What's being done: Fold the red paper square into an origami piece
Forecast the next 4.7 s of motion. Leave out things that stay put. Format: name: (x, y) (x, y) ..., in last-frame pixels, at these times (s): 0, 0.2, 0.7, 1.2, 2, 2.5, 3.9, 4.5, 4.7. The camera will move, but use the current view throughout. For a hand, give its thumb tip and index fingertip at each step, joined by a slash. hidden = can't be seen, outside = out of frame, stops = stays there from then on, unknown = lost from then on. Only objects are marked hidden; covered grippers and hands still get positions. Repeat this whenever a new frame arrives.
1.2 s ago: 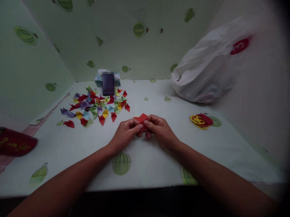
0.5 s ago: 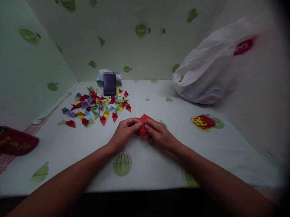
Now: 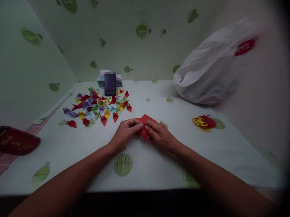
right hand: (143, 126)/(146, 135) (144, 126)/(146, 136) (144, 127)/(146, 136) (144, 127)/(146, 137) (144, 128)/(146, 137) (142, 128)/(145, 136) (139, 130)/(141, 133) stops

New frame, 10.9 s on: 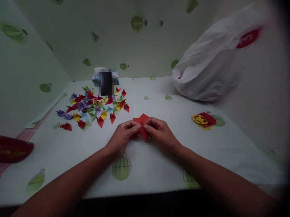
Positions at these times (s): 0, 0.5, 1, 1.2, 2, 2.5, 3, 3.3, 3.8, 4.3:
left hand: (143, 125)/(140, 129) (142, 125)/(139, 131) (142, 127)/(138, 131) (143, 126)/(139, 129) (139, 121)/(138, 129) (144, 128)/(144, 128) (146, 129)/(146, 128) (150, 133)/(144, 130) (143, 132)/(143, 134) (140, 130)/(144, 132)
right hand: (142, 126)/(146, 130) (142, 126)/(146, 131) (141, 127)/(146, 132) (141, 129)/(145, 134) (140, 128)/(145, 135) (143, 124)/(144, 131) (144, 125)/(144, 130) (143, 125)/(142, 131) (143, 124)/(142, 131) (143, 133)/(143, 120)

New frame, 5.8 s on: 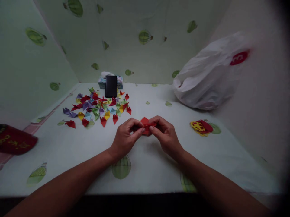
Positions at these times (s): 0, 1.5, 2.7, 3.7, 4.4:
right hand: (148, 126)/(149, 126) (145, 127)/(149, 128) (146, 125)/(149, 128) (147, 127)/(149, 131) (145, 129)/(147, 133)

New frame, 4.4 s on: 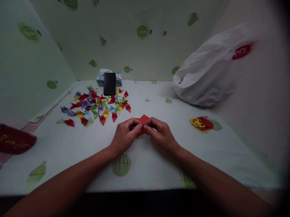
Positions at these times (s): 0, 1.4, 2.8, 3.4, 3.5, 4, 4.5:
left hand: (142, 125)/(141, 129) (146, 128)/(143, 122) (145, 125)/(141, 126) (146, 128)/(144, 127) (146, 128)/(144, 128) (141, 126)/(141, 127) (141, 126)/(141, 129)

